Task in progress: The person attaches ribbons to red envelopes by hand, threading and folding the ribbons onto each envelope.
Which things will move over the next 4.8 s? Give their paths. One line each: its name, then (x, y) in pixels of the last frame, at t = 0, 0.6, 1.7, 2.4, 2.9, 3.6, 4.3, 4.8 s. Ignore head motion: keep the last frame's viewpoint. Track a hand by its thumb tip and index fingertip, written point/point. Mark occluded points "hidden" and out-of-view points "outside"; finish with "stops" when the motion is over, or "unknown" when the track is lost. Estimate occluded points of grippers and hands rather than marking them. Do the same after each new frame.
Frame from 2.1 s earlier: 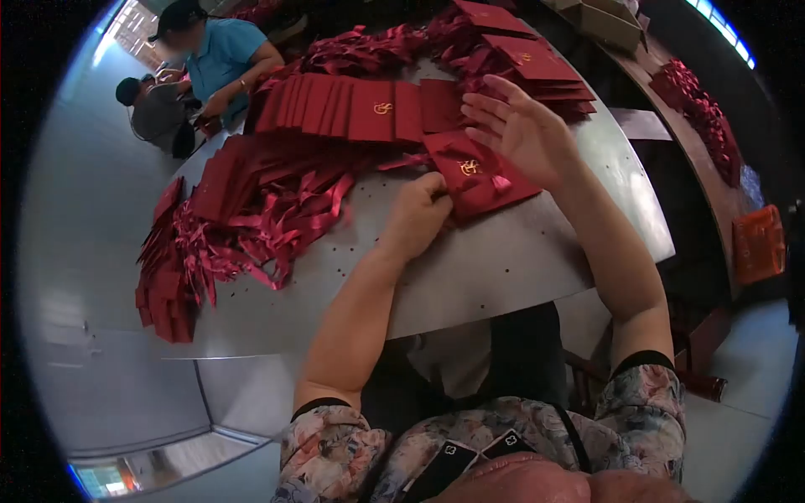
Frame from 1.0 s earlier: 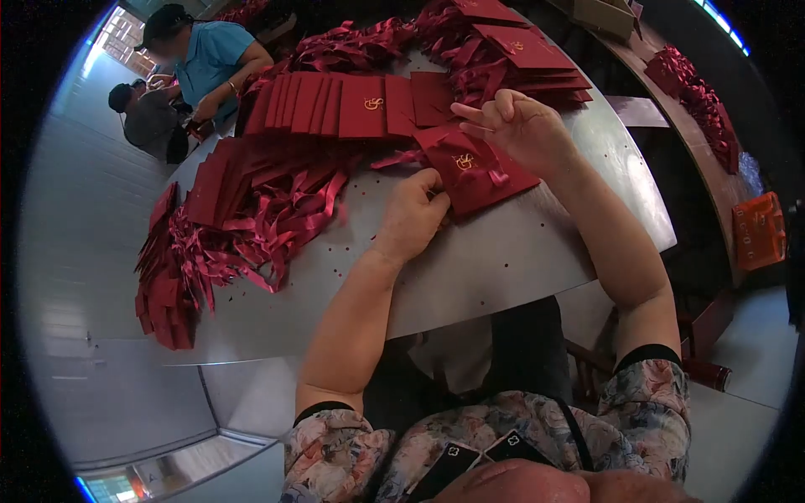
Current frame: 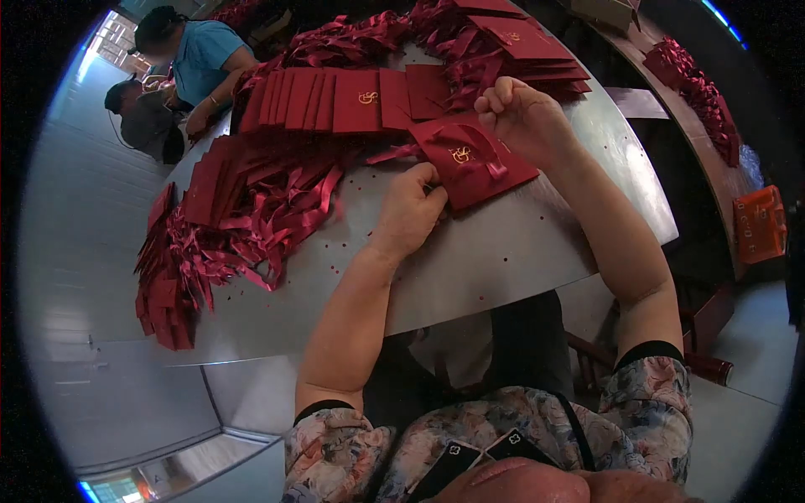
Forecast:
red envelope with ribbon handles: (473, 161) (472, 161) (471, 161) (463, 158) (454, 161) (455, 160) (451, 161) (434, 131)
left hand: (447, 188)/(450, 187) (448, 189)/(452, 188) (443, 192)/(444, 192) (437, 190)/(436, 185) (403, 184)/(395, 180) (389, 170)/(385, 164) (339, 165)/(334, 161) (312, 145)/(321, 138)
right hand: (506, 90)/(512, 99) (508, 96)/(495, 82) (476, 116)/(479, 117) (479, 114)/(488, 117) (460, 127)/(457, 116) (478, 101)/(466, 109) (445, 153)/(444, 124) (473, 123)/(463, 102)

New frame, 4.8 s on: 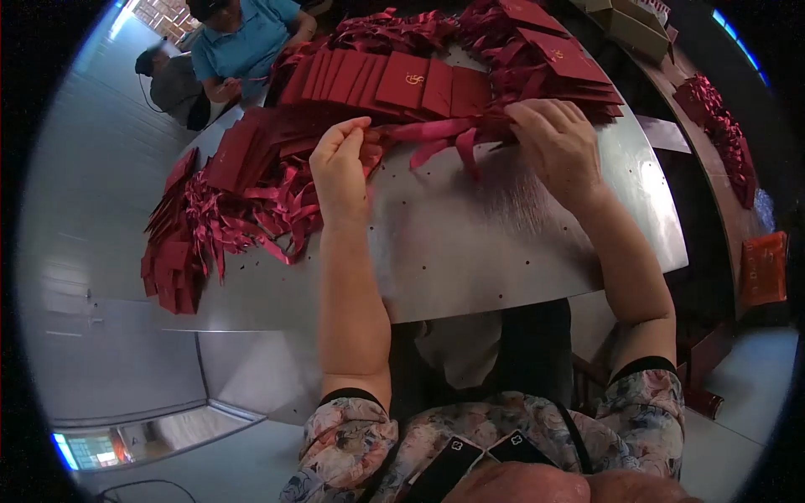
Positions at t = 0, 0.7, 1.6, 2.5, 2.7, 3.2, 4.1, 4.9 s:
red envelope with ribbon handles: (484, 130) (477, 156) (460, 145) (548, 46) (559, 48) stops
red envelope with gold logo: (470, 92) (470, 92) (470, 92) (470, 92) (470, 92) (449, 83) (471, 191) (481, 201)
left hand: (359, 125)/(368, 120) (452, 163)/(448, 125) (399, 149)/(419, 141) (492, 201)/(481, 203) (499, 196)/(485, 199) (484, 174)/(480, 175) (335, 127)/(368, 133) (400, 127)/(416, 149)
right hand: (518, 128)/(512, 108) (521, 155)/(507, 130) (527, 156)/(519, 142) (548, 72)/(552, 59) (478, 112)/(479, 88) (434, 104)/(445, 93) (515, 223)/(510, 203) (458, 172)/(465, 163)

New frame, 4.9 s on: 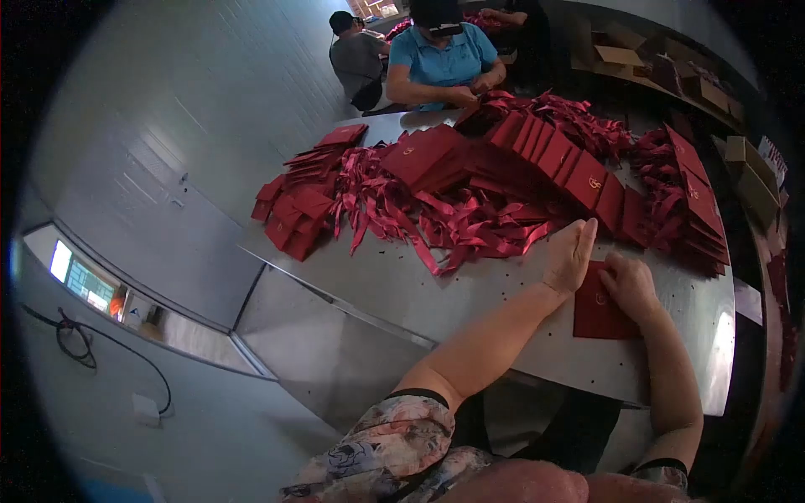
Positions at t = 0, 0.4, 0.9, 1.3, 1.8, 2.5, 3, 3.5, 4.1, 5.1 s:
red envelope with gold logo: (605, 303) (602, 307) (602, 307) (600, 309) (601, 310) (600, 315) (601, 313) (601, 313) stops
left hand: (592, 221)/(589, 241) (594, 225)/(591, 244) (597, 223)/(591, 244) (601, 229)/(594, 249) (604, 231)/(597, 250) (605, 232)/(596, 255) (605, 235)/(597, 255) (607, 235)/(600, 254) (629, 263)/(614, 264) (621, 253)/(609, 262)

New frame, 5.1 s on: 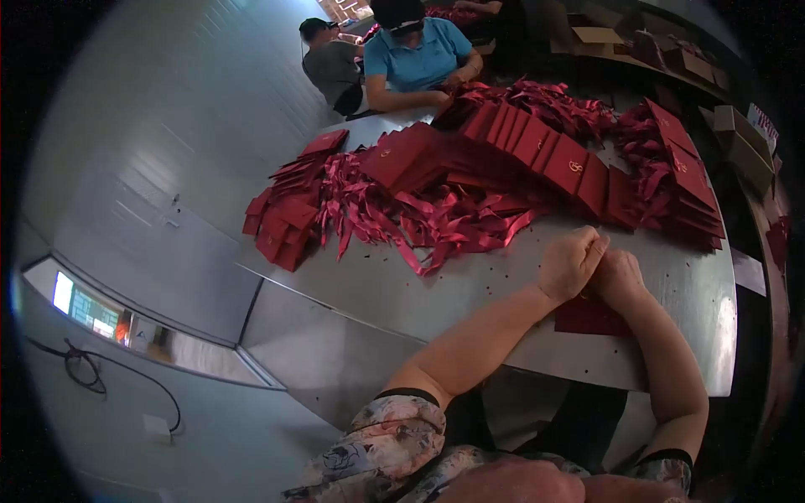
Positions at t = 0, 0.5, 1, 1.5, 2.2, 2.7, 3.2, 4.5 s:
red envelope with gold logo: (591, 307) (590, 309) (582, 305) (582, 305) (582, 305) (582, 305) (595, 298) (602, 277)
red satin ribbons: hidden hidden hidden (480, 209) (602, 248) (677, 288) stops
left hand: (604, 237)/(594, 247) (605, 237)/(593, 245) (595, 249)/(584, 231) (590, 241)/(580, 229) (497, 180)/(520, 188) (552, 206)/(545, 225) (569, 252)/(552, 254) (579, 233)/(583, 234)
right hand: (590, 267)/(591, 268) (589, 269)/(593, 270) (511, 231)/(499, 212) (526, 194)/(511, 179) (640, 249)/(645, 237) (609, 195)/(608, 182) (602, 260)/(605, 259) (597, 263)/(601, 255)

